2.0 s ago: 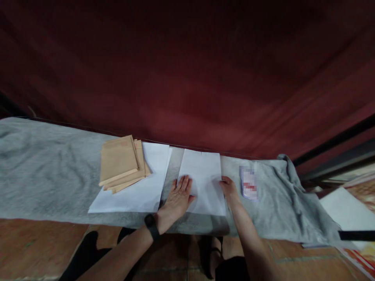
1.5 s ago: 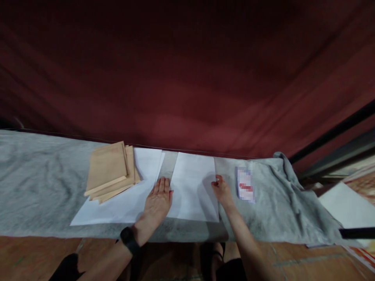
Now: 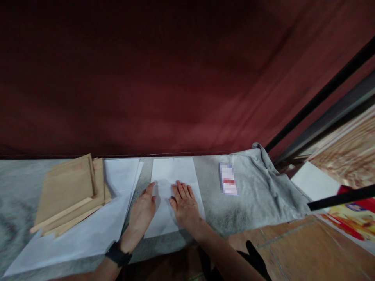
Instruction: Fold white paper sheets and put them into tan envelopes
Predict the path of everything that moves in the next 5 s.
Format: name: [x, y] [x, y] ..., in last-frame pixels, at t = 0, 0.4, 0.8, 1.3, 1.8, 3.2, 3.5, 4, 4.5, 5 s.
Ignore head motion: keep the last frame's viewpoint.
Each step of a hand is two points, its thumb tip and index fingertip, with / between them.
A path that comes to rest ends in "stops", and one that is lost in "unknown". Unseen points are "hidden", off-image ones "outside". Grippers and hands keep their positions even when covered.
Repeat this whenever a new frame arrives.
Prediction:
left hand: [151, 197]/[153, 185] [179, 206]/[176, 191] [171, 206]/[165, 190] [191, 239]/[189, 216] [190, 240]/[191, 212] [167, 179]/[164, 169] [174, 177]/[176, 167] [166, 174]/[161, 164] [175, 196]/[176, 183] [176, 200]/[173, 186]
right hand: [172, 199]/[173, 187] [183, 197]/[185, 184] [191, 196]/[195, 183] [182, 199]/[180, 185] [190, 192]/[191, 179] [189, 177]/[191, 168] [177, 176]/[177, 168] [181, 173]/[185, 164] [176, 186]/[175, 177] [192, 187]/[196, 174]

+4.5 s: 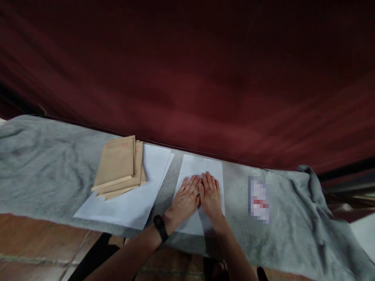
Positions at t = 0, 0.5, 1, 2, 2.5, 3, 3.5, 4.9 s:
left hand: [198, 197]/[201, 183] [199, 201]/[199, 186] [199, 202]/[199, 188] [196, 211]/[199, 194] [190, 211]/[191, 192] [167, 204]/[184, 195] [166, 205]/[183, 196] [186, 213]/[185, 193]
right hand: [201, 187]/[201, 177] [217, 193]/[223, 181] [203, 204]/[206, 189] [207, 207]/[208, 191] [211, 206]/[215, 191] [228, 205]/[222, 193] [226, 216]/[218, 196] [201, 217]/[213, 199]

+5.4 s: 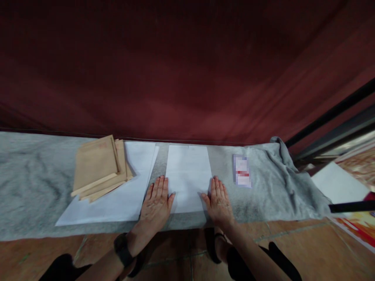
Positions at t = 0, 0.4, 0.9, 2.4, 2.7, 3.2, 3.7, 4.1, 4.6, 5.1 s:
left hand: [172, 195]/[167, 179] [183, 196]/[184, 178] [180, 190]/[178, 174] [175, 164]/[169, 154] [172, 164]/[166, 154] [186, 161]/[187, 153] [182, 157]/[180, 149] [178, 157]/[174, 148] [173, 162]/[167, 154] [186, 194]/[191, 179]
right hand: [203, 196]/[213, 179] [194, 194]/[197, 177] [193, 190]/[197, 175] [194, 163]/[200, 155] [200, 164]/[206, 156] [191, 157]/[191, 151] [190, 156]/[193, 149] [196, 156]/[201, 149] [206, 161]/[212, 154] [191, 187]/[192, 174]

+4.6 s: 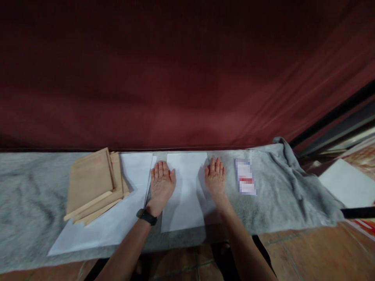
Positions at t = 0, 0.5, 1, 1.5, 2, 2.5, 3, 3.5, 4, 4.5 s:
white paper sheet: [189, 188] [188, 187] [188, 187] [189, 188] [189, 184] [194, 173] [192, 181] stops
left hand: [172, 173]/[165, 164] [188, 206]/[192, 189] [186, 223]/[189, 200] [173, 227]/[190, 210] [174, 200]/[177, 199] [171, 187]/[171, 179] [169, 190]/[167, 177] [169, 191]/[169, 179] [193, 198]/[196, 181] [185, 193]/[180, 179]
right hand: [207, 169]/[213, 160] [192, 199]/[193, 185] [211, 194]/[206, 183] [222, 199]/[209, 186] [216, 196]/[208, 187] [215, 183]/[216, 190] [216, 187]/[216, 192] [218, 188]/[217, 188] [186, 194]/[188, 179] [198, 193]/[202, 179]

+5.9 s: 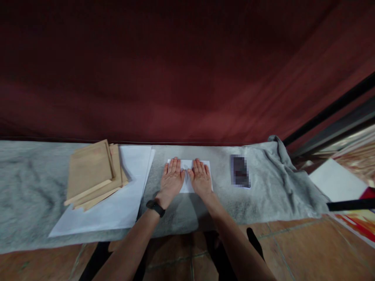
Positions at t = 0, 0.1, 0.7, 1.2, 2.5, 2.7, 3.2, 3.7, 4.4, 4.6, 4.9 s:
left hand: [182, 172]/[179, 161] [181, 172]/[177, 161] [176, 174]/[167, 164] [189, 191]/[194, 176] [177, 188]/[171, 174] [176, 183]/[171, 171] [185, 175]/[187, 165] [181, 172]/[177, 162] [176, 175]/[169, 163] [175, 176]/[167, 165] [172, 177]/[165, 166]
right hand: [190, 171]/[194, 162] [192, 171]/[196, 162] [202, 173]/[209, 164] [186, 185]/[188, 172] [202, 183]/[209, 170] [204, 178]/[209, 167] [186, 172]/[188, 164] [188, 172]/[193, 162] [197, 174]/[204, 163] [201, 175]/[207, 164] [203, 175]/[210, 165]

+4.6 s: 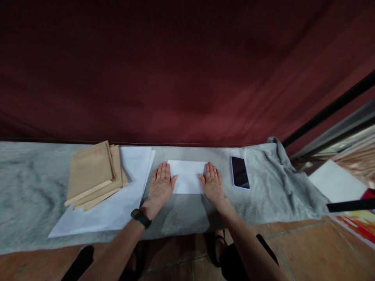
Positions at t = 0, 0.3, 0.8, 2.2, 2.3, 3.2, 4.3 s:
left hand: [175, 177]/[167, 166] [172, 178]/[165, 167] [186, 194]/[188, 178] [178, 192]/[169, 176] [177, 189]/[168, 175] [182, 175]/[182, 164] [178, 180]/[174, 169]
right hand: [200, 176]/[207, 165] [203, 176]/[210, 166] [189, 190]/[189, 173] [197, 191]/[206, 176] [200, 188]/[209, 174] [186, 174]/[189, 165] [200, 177]/[206, 166]

